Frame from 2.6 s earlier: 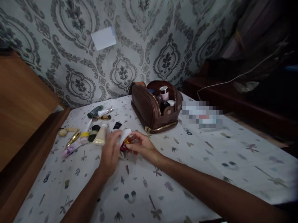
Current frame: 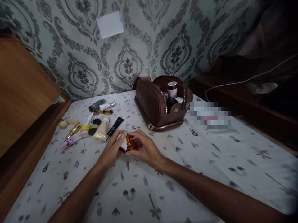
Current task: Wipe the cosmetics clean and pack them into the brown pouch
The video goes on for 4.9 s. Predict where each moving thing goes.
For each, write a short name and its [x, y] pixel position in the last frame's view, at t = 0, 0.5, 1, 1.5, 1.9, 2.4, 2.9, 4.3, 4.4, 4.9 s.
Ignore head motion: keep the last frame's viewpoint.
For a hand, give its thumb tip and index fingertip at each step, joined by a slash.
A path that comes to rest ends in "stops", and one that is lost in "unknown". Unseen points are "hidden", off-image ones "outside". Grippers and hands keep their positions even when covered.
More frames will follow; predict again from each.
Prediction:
red jar with gold lid: [129, 143] [125, 140] [130, 134] [137, 136] [135, 147] [128, 140] [132, 136] [125, 145] [128, 141] [130, 140]
white wipe: [123, 141] [120, 138] [127, 139] [134, 139] [132, 143] [119, 144] [124, 139] [115, 144] [116, 145] [122, 151]
right hand: [125, 152]/[126, 135] [126, 148]/[131, 138] [132, 136]/[131, 131] [130, 146]/[130, 132] [129, 153]/[129, 144] [126, 149]/[126, 131] [132, 141]/[132, 128] [123, 156]/[124, 138] [125, 150]/[128, 132] [126, 150]/[129, 130]

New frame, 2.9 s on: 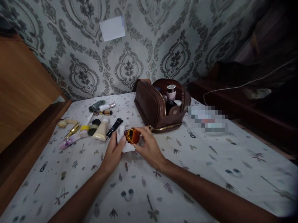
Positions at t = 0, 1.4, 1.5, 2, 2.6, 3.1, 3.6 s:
red jar with gold lid: [132, 136] [124, 146] [127, 142] [130, 141] [132, 142] [131, 143] [183, 57]
white wipe: [124, 139] [114, 145] [116, 146] [122, 151] [125, 142] [121, 151] [131, 153]
left hand: [126, 136]/[126, 134] [121, 131]/[124, 138] [121, 131]/[127, 138] [122, 135]/[130, 142] [129, 144]/[126, 131] [125, 143]/[122, 138] [134, 136]/[132, 148]
right hand: [131, 142]/[131, 129] [123, 157]/[124, 138] [124, 150]/[128, 132] [125, 150]/[129, 131] [132, 148]/[129, 136] [126, 151]/[128, 134] [175, 69]/[184, 52]

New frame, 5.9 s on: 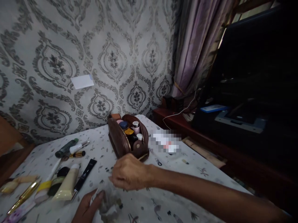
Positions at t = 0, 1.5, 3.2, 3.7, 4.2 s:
white wipe: [100, 208] [91, 212] [62, 150] [72, 174] [90, 216]
dark green bottle: [66, 148] [66, 148] [68, 145] [79, 161] [97, 186]
left hand: [101, 191]/[101, 194] [93, 195]/[96, 209] [66, 148]/[61, 154] unknown
right hand: [111, 179]/[123, 184] [91, 192]/[104, 200] [98, 196]/[112, 201] [99, 185]/[101, 187] [102, 180]/[100, 182]

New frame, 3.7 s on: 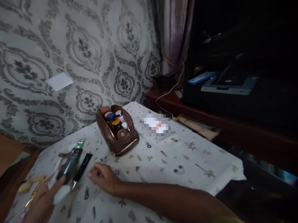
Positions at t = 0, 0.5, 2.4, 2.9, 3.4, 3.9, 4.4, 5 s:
white wipe: [68, 169] [84, 200] [86, 187] [75, 203] [82, 192] [73, 206] [55, 186] [78, 183]
dark green bottle: [76, 157] [92, 176] [99, 172] [94, 181] [92, 194] [93, 184] [79, 181] [82, 184]
right hand: [87, 175]/[91, 176] [86, 170]/[90, 172] [86, 166]/[92, 157] [87, 165]/[92, 159] [82, 179]/[89, 172] [87, 168]/[93, 165] [77, 194]/[86, 190] [77, 193]/[86, 192]

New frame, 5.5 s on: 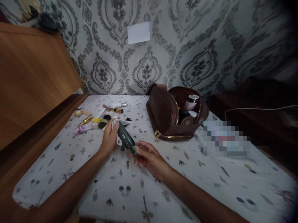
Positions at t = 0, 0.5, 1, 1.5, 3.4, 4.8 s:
white wipe: [116, 132] [134, 140] [120, 146] [174, 106] [169, 112] [170, 111]
dark green bottle: [126, 138] [130, 129] [138, 133] [262, 84] [170, 98] hidden
left hand: [118, 121]/[120, 119] [136, 135]/[137, 136] [125, 124]/[127, 125] [181, 96]/[182, 97] [168, 103]/[169, 99] [169, 103]/[172, 98]
right hand: [134, 146]/[136, 150] [136, 144]/[140, 144] [153, 134]/[153, 128] outside [173, 98]/[169, 96] [174, 94]/[172, 96]

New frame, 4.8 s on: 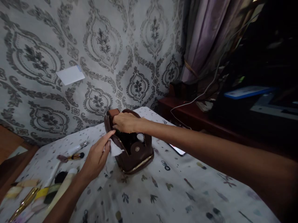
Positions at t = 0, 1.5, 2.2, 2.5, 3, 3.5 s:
white wipe: [115, 149] hidden [94, 199] [97, 214] [85, 211] [81, 205]
white bottle with silver cap: [77, 149] [79, 147] [104, 188] [104, 199] [98, 213] [99, 204]
left hand: [109, 142]/[114, 132] [76, 148]/[75, 145] [96, 199]/[98, 189] [99, 212]/[99, 204] [89, 196]/[95, 199] [83, 194]/[93, 184]
right hand: [115, 127]/[116, 127] [95, 208]/[91, 212] [97, 188]/[101, 182] [94, 204]/[105, 202] outside/[95, 210] [92, 219]/[98, 199]

